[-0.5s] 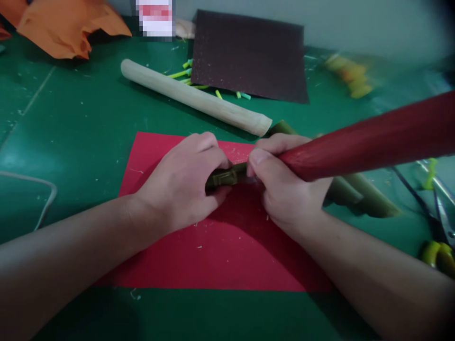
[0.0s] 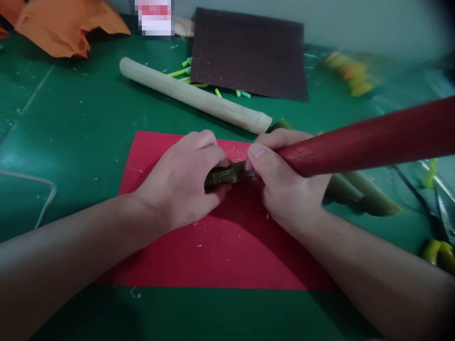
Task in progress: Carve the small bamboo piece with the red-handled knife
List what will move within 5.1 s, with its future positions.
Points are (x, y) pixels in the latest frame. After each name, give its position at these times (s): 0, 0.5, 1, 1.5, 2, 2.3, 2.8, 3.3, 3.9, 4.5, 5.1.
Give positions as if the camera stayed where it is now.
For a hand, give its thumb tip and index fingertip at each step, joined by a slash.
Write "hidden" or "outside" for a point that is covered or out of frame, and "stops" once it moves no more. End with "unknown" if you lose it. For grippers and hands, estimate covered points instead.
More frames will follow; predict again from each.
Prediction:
red-handled carving knife: (348, 146) (349, 145) (349, 141) (353, 142) (352, 150) (351, 153) (353, 157) (348, 169) (339, 134) (341, 139) (345, 141)
left hand: (221, 179)/(221, 176) (223, 179)/(220, 177) (222, 179)/(220, 175) (223, 180)/(221, 175) (224, 181)/(222, 174) (224, 179)/(223, 174) (224, 180)/(221, 175) (224, 178)/(220, 175) (222, 178)/(220, 175) (221, 178)/(219, 174) (213, 178)/(215, 169)
right hand: (243, 148)/(253, 171) (244, 151)/(254, 176) (243, 143)/(253, 165) (306, 123)/(253, 164) (289, 129)/(260, 154) (287, 132)/(262, 152) (344, 115)/(279, 162) (272, 144)/(262, 156) (270, 128)/(268, 149) (271, 134)/(269, 153) (276, 131)/(268, 156)

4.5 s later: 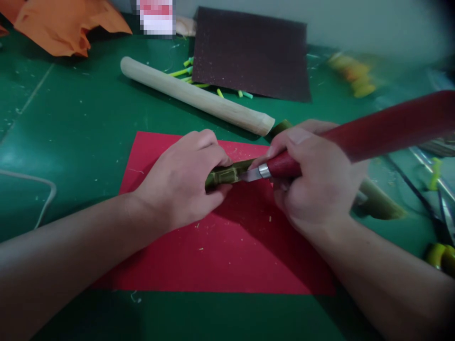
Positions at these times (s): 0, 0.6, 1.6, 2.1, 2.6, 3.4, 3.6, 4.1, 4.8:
red-handled carving knife: (348, 141) (353, 143) (353, 150) (340, 201) (75, 75) (131, 103) (131, 105) (142, 91) (156, 98)
small green bamboo piece: (227, 175) (223, 175) (220, 179) (243, 158) (214, 143) (210, 178) (209, 179) (209, 181) (210, 184)
left hand: (223, 180)/(221, 175) (214, 180)/(216, 171) (228, 190)/(221, 174) (248, 173)/(273, 121) (184, 124)/(174, 95) (200, 119)/(197, 150) (198, 125)/(196, 152) (208, 125)/(194, 150) (207, 150)/(199, 170)
right hand: (275, 135)/(273, 154) (281, 132)/(272, 158) (274, 127)/(260, 159) (241, 164)/(273, 135) (230, 148)/(222, 126) (204, 186)/(213, 172) (205, 186)/(212, 174) (204, 186)/(209, 176) (202, 188)/(210, 179)

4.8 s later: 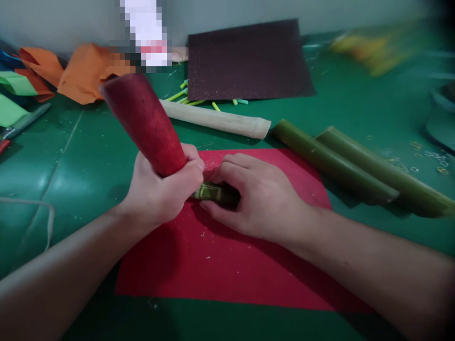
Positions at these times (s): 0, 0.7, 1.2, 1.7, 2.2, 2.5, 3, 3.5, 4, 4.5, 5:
red-handled carving knife: (149, 131) (135, 133) (145, 140) (149, 139) (151, 135) (154, 138) (148, 136) (150, 139) (148, 136) (145, 148) (146, 141)
left hand: (201, 164)/(193, 184) (200, 162)/(192, 186) (206, 172)/(195, 194) (208, 167)/(198, 188) (206, 167)/(197, 190) (211, 169)/(199, 190) (208, 164)/(197, 189) (208, 160)/(200, 182) (209, 164)/(198, 191) (209, 162)/(197, 185) (211, 166)/(197, 194)

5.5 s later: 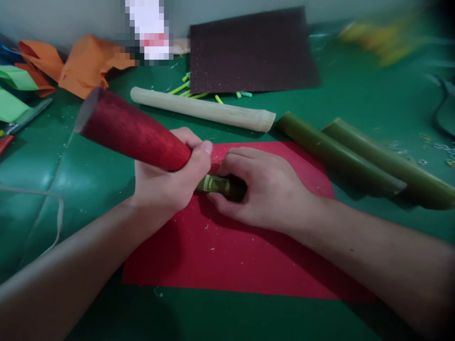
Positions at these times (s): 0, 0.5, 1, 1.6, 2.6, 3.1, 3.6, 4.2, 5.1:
red-handled carving knife: (139, 136) (154, 133) (157, 132) (150, 133) (156, 118) (173, 101) (160, 115) (165, 106) (148, 119)
left hand: (210, 144)/(202, 169) (217, 157)/(201, 186) (218, 160)/(201, 187) (212, 157)/(200, 182) (218, 137)/(203, 168) (209, 136)/(203, 161) (206, 144)/(199, 170) (208, 148)/(200, 173) (210, 138)/(204, 164)

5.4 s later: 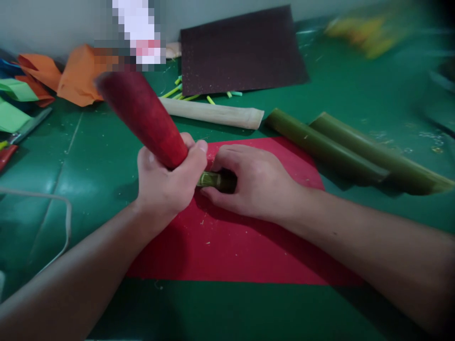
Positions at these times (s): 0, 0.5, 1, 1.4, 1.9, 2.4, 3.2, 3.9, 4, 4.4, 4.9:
red-handled carving knife: (148, 123) (118, 143) (127, 184) (117, 164) (119, 159) (121, 157) (123, 143) (147, 135) (168, 126) (167, 108) (152, 112)
small green bamboo piece: (211, 179) (211, 179) (214, 182) (212, 181) (213, 180) (212, 180) (213, 182) (216, 180) (220, 180) (214, 181) (212, 179)
left hand: (203, 140)/(196, 173) (198, 140)/(196, 167) (201, 158)/(196, 176) (190, 151)/(192, 175) (190, 148)/(192, 171) (195, 143)/(194, 168) (197, 147)/(192, 178) (210, 143)/(198, 171) (216, 142)/(196, 170) (210, 137)/(194, 167) (204, 138)/(195, 165)
right hand: (206, 185)/(214, 177) (207, 185)/(217, 178) (207, 187)/(222, 181) (206, 188)/(223, 181) (207, 187)/(223, 181) (206, 188)/(223, 182) (207, 188)/(221, 181) (206, 185)/(215, 177) stops

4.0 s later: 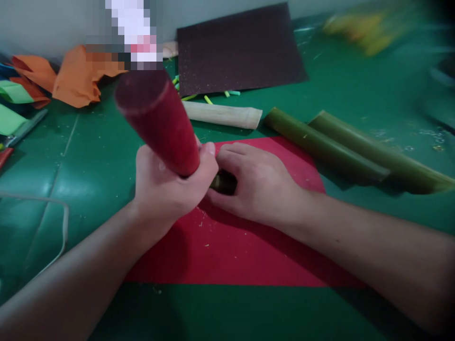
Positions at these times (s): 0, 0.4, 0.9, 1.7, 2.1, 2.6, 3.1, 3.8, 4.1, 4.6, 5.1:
red-handled carving knife: (164, 128) (163, 109) (147, 113) (149, 126) (152, 131) (156, 132) (136, 129) (131, 144) (144, 131) (150, 138) (146, 133)
small green bamboo piece: (219, 182) (213, 183) (210, 180) (212, 180) (214, 180) (216, 180) (212, 179) stops
left hand: (214, 143)/(194, 172) (208, 138)/(192, 169) (202, 139)/(192, 167) (205, 150)/(194, 177) (206, 154)/(192, 183) (208, 157)/(189, 184) (201, 146)/(189, 179) (201, 142)/(193, 172) (204, 151)/(190, 182) (207, 154)/(193, 181) (205, 156)/(187, 186)

